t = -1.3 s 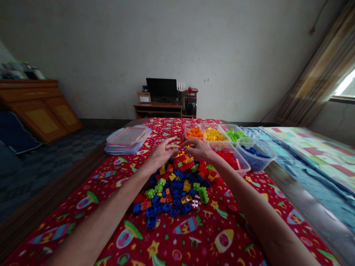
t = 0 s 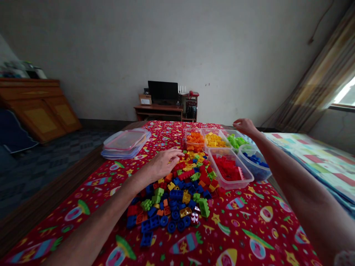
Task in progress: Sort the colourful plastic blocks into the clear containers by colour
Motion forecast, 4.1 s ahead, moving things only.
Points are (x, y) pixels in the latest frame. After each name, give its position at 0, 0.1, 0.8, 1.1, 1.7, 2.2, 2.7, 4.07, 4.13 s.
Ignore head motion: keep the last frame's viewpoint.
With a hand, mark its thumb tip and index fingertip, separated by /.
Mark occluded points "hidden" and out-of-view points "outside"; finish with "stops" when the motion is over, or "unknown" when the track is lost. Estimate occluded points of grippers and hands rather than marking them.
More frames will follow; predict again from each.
left hand: (179, 158)/(185, 157) (179, 161)/(184, 160) (175, 171)/(182, 171) (176, 165)/(180, 162) (181, 160)/(178, 148) (185, 156)/(182, 149) (183, 179)/(187, 169) (193, 179)/(194, 178) (192, 177)/(193, 177)

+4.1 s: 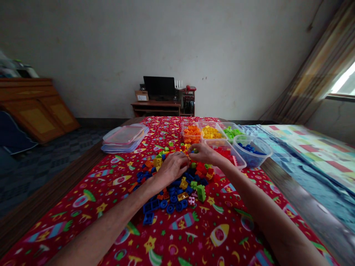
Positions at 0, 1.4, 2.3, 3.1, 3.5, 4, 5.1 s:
left hand: (188, 166)/(189, 166) (180, 158)/(183, 161) (165, 152)/(166, 149) (169, 154)/(174, 152) (169, 155)/(177, 150) (169, 157)/(170, 156) (164, 157)/(168, 157)
right hand: (189, 156)/(189, 156) (226, 115)/(224, 112) (190, 157)/(184, 153) (190, 152)/(183, 148) (183, 163)/(178, 158) (182, 157)/(184, 160) (185, 161)/(183, 162)

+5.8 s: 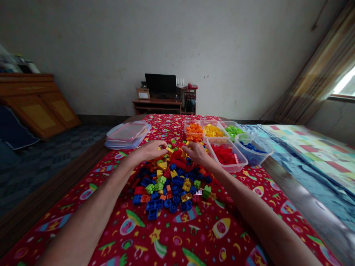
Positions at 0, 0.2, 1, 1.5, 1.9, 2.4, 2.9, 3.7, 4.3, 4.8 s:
pile of mixed-colour plastic blocks: (174, 181) (174, 181) (174, 181) (174, 181) (174, 181) (177, 173) (173, 178) (180, 177) stops
handful of yellow blocks: (169, 149) (172, 148) (184, 147) (208, 118) hidden hidden hidden hidden hidden hidden
handful of red blocks: hidden hidden hidden (178, 159) (178, 159) (178, 159) (181, 156) (186, 150) (187, 151) (223, 151)
left hand: (167, 151)/(167, 153) (171, 149)/(173, 149) (180, 138)/(187, 134) (164, 132)/(158, 122) (164, 139)/(166, 132) (165, 146)/(168, 149) (170, 150)/(174, 149) (182, 155)/(181, 154) (188, 149)/(184, 154) (185, 151)/(188, 152)
right hand: (182, 148)/(187, 156) (183, 144)/(185, 153) (179, 145)/(181, 148) (202, 120)/(205, 120) (201, 124)/(200, 122) (149, 237)/(141, 229) (178, 172)/(170, 165) (193, 158)/(185, 147) (188, 154)/(184, 147) (219, 141)/(217, 134)

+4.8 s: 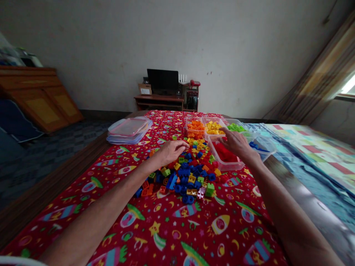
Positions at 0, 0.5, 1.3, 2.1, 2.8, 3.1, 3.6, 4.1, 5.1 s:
left hand: (186, 148)/(189, 148) (193, 165)/(193, 159) (193, 148)/(191, 153) (174, 148)/(175, 150) (153, 163)/(153, 148) (165, 197)/(156, 161) (188, 158)/(189, 147) (190, 162)/(190, 154) (187, 151)/(190, 141)
right hand: (220, 138)/(219, 131) (207, 160)/(200, 161) (194, 158)/(192, 153) (208, 142)/(206, 143) (185, 172)/(181, 167) (189, 166)/(183, 161) (194, 154)/(187, 149) (200, 150)/(190, 143) (195, 152)/(195, 154)

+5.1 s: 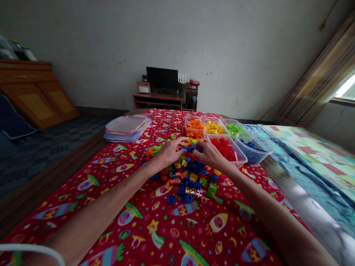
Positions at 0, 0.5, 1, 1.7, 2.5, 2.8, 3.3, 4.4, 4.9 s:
handful of blue blocks: (191, 149) (212, 133) (250, 140) hidden hidden hidden hidden hidden hidden
few dark blue blocks: hidden hidden hidden (192, 168) (201, 149) (203, 146) hidden hidden hidden
left hand: (186, 150)/(189, 140) (187, 145)/(188, 139) (164, 146)/(167, 144) (186, 170)/(189, 164) (181, 160)/(180, 161) (182, 169)/(185, 165) (178, 156)/(179, 153) (177, 155)/(179, 149) (179, 157)/(184, 157)
right hand: (194, 151)/(194, 153) (207, 136)/(206, 136) (249, 134)/(248, 131) (195, 174)/(187, 166) (202, 153)/(194, 151) (202, 148)/(197, 145) unknown

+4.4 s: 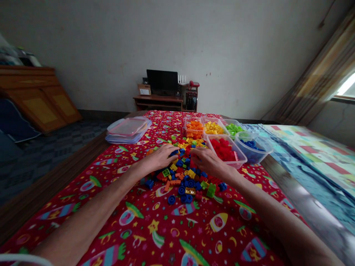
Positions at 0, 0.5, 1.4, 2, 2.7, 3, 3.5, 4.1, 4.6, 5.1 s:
small bunch of blue blocks: hidden hidden hidden (189, 161) (190, 163) (189, 160) (189, 152) (216, 135) (251, 144) (251, 144)
left hand: (177, 156)/(179, 150) (179, 158)/(184, 157) (172, 152)/(172, 153) (175, 155)/(174, 155) (173, 161)/(179, 161) (174, 159)/(180, 161) (186, 153)/(192, 148) (185, 148)/(192, 139) (169, 144)/(171, 141) (172, 144)/(172, 143)
right hand: (195, 159)/(192, 159) (191, 165)/(185, 163) (193, 162)/(189, 161) (193, 165)/(188, 161) (193, 165)/(188, 163) (191, 164)/(186, 160) (189, 147)/(187, 151) (208, 133)/(207, 135) (245, 131)/(245, 128) (206, 147)/(204, 149)

